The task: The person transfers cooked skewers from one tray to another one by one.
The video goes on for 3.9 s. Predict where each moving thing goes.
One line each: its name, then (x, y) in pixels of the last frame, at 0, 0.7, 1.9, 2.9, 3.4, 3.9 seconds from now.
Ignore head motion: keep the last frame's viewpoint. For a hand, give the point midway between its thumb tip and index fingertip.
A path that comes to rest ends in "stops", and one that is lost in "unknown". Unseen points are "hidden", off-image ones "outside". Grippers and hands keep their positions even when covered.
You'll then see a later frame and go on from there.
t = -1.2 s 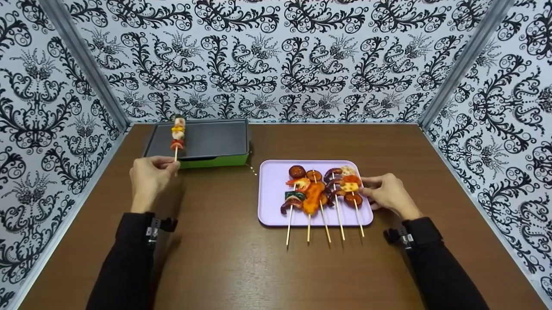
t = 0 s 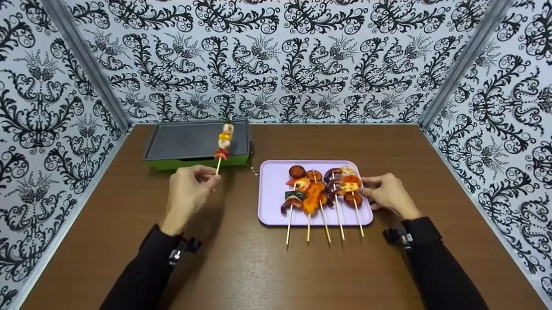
mixed vegetable and meat skewer: (224, 144) (249, 163) (269, 184) (275, 188) stops
left hand: (218, 177) (239, 197) (263, 218) (275, 225) stops

